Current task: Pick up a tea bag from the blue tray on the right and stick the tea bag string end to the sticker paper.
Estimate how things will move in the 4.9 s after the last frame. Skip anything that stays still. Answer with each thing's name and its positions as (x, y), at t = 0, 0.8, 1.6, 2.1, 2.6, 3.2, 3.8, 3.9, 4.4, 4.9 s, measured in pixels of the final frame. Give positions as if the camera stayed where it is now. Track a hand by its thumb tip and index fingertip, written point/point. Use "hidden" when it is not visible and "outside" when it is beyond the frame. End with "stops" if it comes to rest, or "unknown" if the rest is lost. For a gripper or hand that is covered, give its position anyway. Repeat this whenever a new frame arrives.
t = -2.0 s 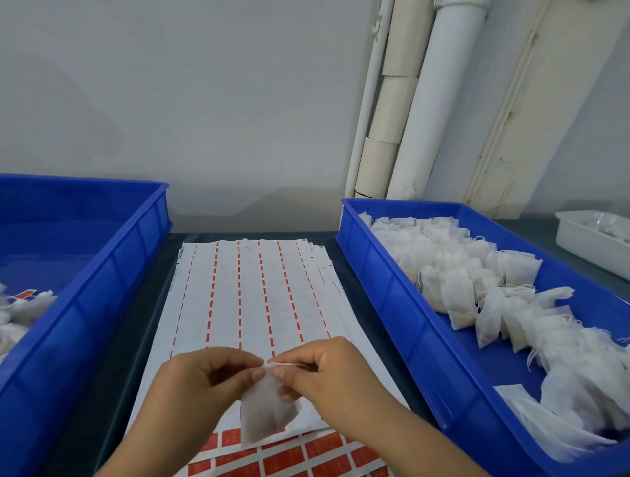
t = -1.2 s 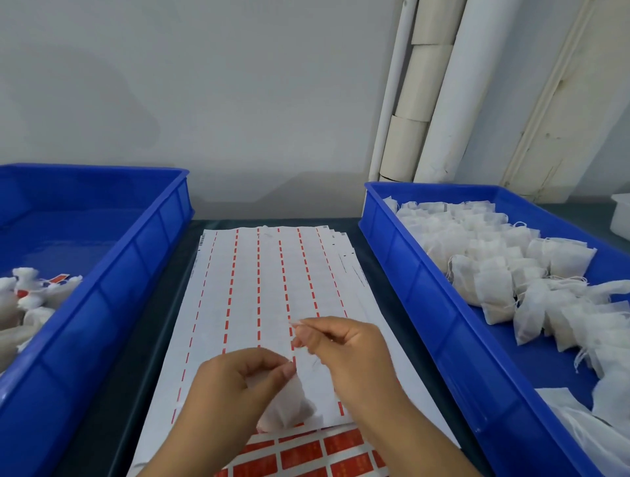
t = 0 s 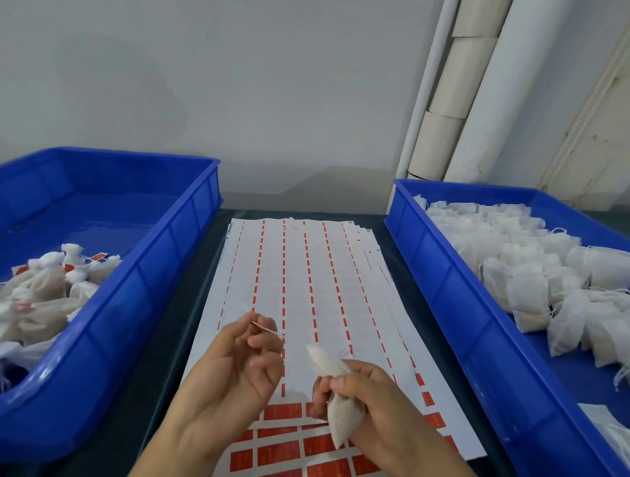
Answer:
white tea bag with string: (341, 398) (315, 408) (321, 377) (341, 388) (339, 398) (338, 392) (336, 414) (338, 410) (339, 407) (322, 406)
left hand: (265, 309)/(269, 317) (335, 367)/(341, 369) (309, 332)/(311, 328) (311, 359)/(316, 359) (320, 364)/(322, 378) (292, 352)/(297, 367) (273, 328)/(292, 322) (318, 368)/(327, 351) (302, 362)/(304, 367) (304, 336)/(302, 344)
right hand: (323, 384)/(315, 383) (298, 376)/(286, 360) (300, 371)/(307, 355) (317, 370)/(305, 370) (318, 372)/(306, 371) (318, 373)/(306, 369) (312, 396)/(302, 375) (313, 387)/(300, 368) (315, 384)/(305, 360) (309, 380)/(298, 363)

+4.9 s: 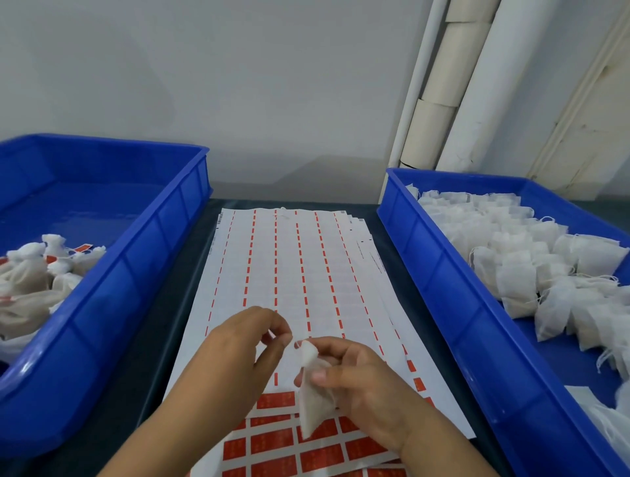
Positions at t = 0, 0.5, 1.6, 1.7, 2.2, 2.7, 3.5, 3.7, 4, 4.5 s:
white tea bag with string: (314, 393) (319, 397) (310, 366) (310, 364) (315, 368) (315, 378) (317, 397) (317, 400) (329, 403) (365, 414)
left hand: (296, 324)/(294, 333) (294, 323)/(298, 320) (267, 327)/(270, 325) (269, 331)/(273, 324) (316, 345)/(314, 355) (257, 312)/(262, 321) (288, 368)/(300, 358) (288, 358)/(297, 352) (294, 349)/(306, 338) (283, 341)/(284, 332)
right hand: (301, 368)/(290, 352) (311, 350)/(298, 367) (301, 368)/(313, 314) (301, 366)/(314, 313) (296, 367)/(313, 307) (307, 374)/(314, 330) (309, 387)/(304, 338) (310, 382)/(296, 355) (292, 355)/(288, 370) (333, 357)/(336, 383)

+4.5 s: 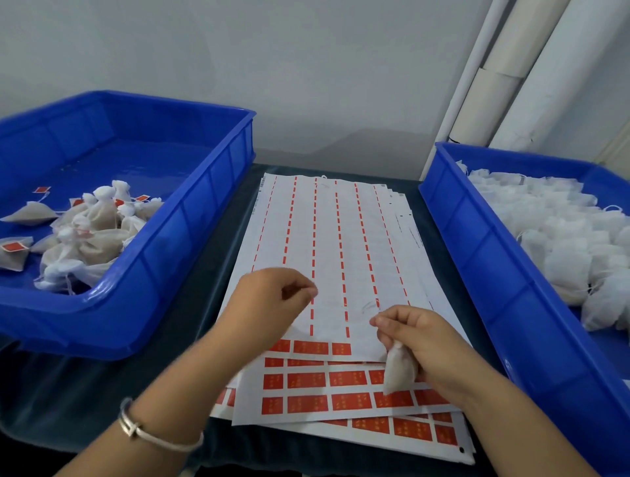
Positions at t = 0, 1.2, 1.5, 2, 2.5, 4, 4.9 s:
white tea bag with string: (399, 369) (370, 379) (373, 379) (374, 379) (375, 374) (331, 350) (340, 361)
red sticker label: (331, 348) (331, 348) (331, 348) (316, 332) (301, 315) (343, 299) (353, 305)
left hand: (324, 295)/(324, 288) (359, 345)/(350, 315) (353, 354)/(356, 326) (354, 336)/(349, 333) (285, 295)/(297, 308) (327, 287)/(341, 292) (332, 295)/(349, 298)
right hand: (371, 315)/(373, 337) (357, 326)/(354, 333) (361, 327)/(358, 335) (361, 328)/(358, 335) (358, 313)/(359, 318) (352, 285)/(349, 290) (356, 279)/(362, 272)

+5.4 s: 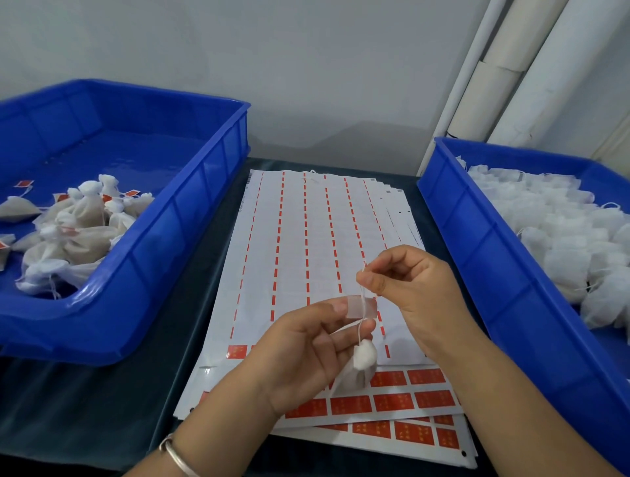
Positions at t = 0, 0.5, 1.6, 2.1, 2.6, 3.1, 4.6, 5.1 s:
white tea bag with string: (356, 370) (364, 377) (368, 383) (320, 324) (262, 241) hidden hidden (85, 205)
white tea bag with string: hidden hidden hidden hidden hidden hidden (541, 210) (359, 343)
red sticker label: (360, 307) (364, 307) (370, 312) (351, 274) (250, 169) hidden hidden (69, 227)
left hand: (352, 313)/(364, 302) (345, 298)/(368, 304) (373, 315)/(382, 318) (349, 274)/(357, 267) (246, 159)/(249, 155) (132, 155)/(135, 147) (397, 335)/(390, 297) (332, 312)/(336, 317)
right hand: (356, 276)/(367, 270) (357, 275)/(370, 266) (352, 278)/(365, 268) (366, 259)/(360, 241) (326, 243)/(308, 242) (299, 279)/(283, 274) (561, 191)/(551, 193) (371, 315)/(353, 329)

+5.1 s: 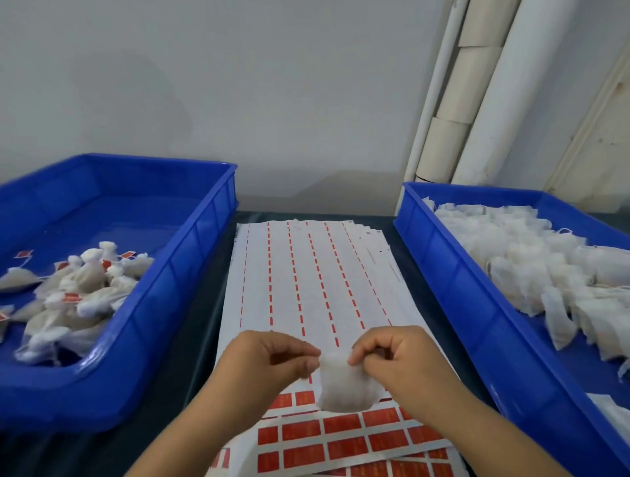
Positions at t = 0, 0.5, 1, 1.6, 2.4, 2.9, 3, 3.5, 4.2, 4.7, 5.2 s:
white tea bag with string: (346, 383) (349, 387) (350, 391) (351, 381) (340, 378) (325, 377) (327, 374) (335, 381) (346, 394) (348, 392) (362, 411)
left hand: (320, 355)/(323, 360) (310, 324)/(312, 321) (266, 310)/(268, 301) (354, 375)/(354, 382) (317, 346)/(326, 358) (308, 340)/(318, 351) (308, 335)/(318, 346) (318, 352)/(309, 329) (333, 371)/(326, 380) (296, 324)/(296, 320) (320, 351)/(312, 332)
right hand: (356, 354)/(338, 369) (322, 349)/(328, 358) (323, 400)/(329, 395) (327, 377)/(317, 366) (311, 370)/(327, 355) (307, 373)/(312, 353) (311, 375)/(318, 354) (323, 357)/(316, 366) (324, 367)/(313, 380) (327, 379)/(321, 361) (351, 353)/(341, 366)

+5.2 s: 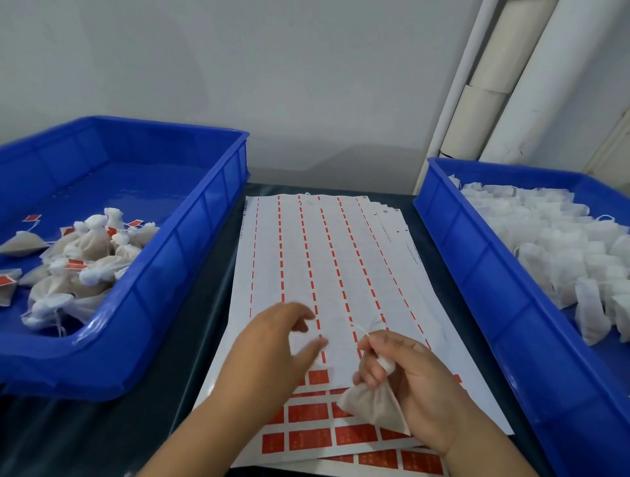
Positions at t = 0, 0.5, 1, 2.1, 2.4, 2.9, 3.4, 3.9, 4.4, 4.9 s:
white tea bag with string: (375, 400) (362, 409) (365, 420) (382, 416) (383, 416) (383, 417) (383, 406) (327, 405) (318, 404) (350, 386)
red sticker label: (310, 378) (310, 378) (310, 378) hidden hidden (304, 363) (290, 356) (285, 335) (321, 328) (331, 328)
left hand: (332, 334)/(324, 313) (338, 374)/(325, 340) (334, 375)/(321, 339) (339, 373)/(336, 360) (340, 381)/(334, 361) (303, 345)/(305, 353) (285, 332)/(291, 341) (277, 314)/(289, 320) (305, 317)/(324, 322) (319, 326)/(336, 324)
right hand: (366, 339)/(355, 351) (339, 351)/(331, 366) (329, 374)/(323, 349) (328, 375)/(318, 358) (328, 373)/(320, 358) (331, 371)/(327, 343) (347, 343)/(347, 338) (332, 345)/(328, 324) (326, 321)/(327, 302) (332, 310)/(336, 296)

